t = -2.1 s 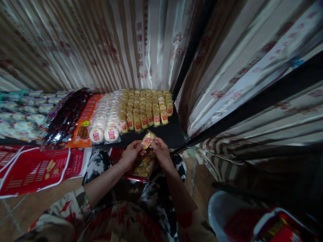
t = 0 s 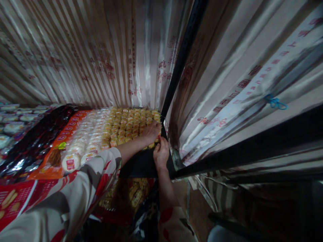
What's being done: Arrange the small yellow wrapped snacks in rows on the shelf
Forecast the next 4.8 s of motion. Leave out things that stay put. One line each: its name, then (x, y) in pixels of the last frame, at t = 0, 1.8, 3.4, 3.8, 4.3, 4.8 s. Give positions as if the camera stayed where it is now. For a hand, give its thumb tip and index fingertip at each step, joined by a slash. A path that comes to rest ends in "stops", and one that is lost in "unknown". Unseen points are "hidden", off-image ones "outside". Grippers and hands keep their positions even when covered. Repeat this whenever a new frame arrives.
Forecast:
small yellow wrapped snack: hidden hidden hidden (118, 191) (125, 185) (136, 159)
left hand: (157, 131)/(160, 129) outside (115, 189)/(119, 187) (112, 201)/(115, 201) (124, 189)/(126, 177) (136, 157)/(134, 151)
right hand: (160, 145)/(159, 137) (116, 198)/(112, 196) unknown

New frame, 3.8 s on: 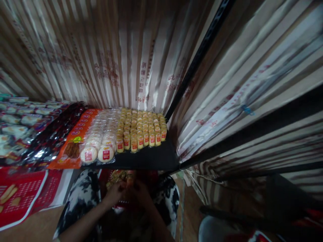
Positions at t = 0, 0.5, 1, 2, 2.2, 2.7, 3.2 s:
small yellow wrapped snack: (130, 179) (142, 171) (151, 150) (172, 118) (171, 120) (171, 119) hidden
left hand: (126, 188)/(127, 188) (142, 174)/(141, 165) (151, 149)/(148, 144) (171, 119)/(170, 115) (170, 120)/(169, 117) (168, 117)/(168, 116) (168, 117)/(167, 115)
right hand: (131, 186)/(129, 180) (143, 178)/(142, 172) (166, 150)/(166, 144) (163, 132)/(166, 128) (163, 132)/(166, 128) (164, 132)/(166, 127) (166, 130)/(170, 127)

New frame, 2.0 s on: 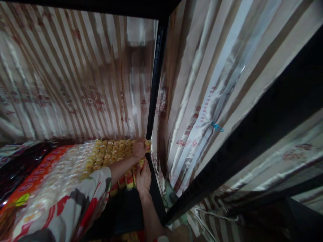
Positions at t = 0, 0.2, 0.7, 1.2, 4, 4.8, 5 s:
right hand: (140, 165)/(144, 158) (140, 165)/(144, 157) (141, 164)/(145, 157) (143, 162)/(149, 156) outside/(115, 235) outside outside/(106, 241)

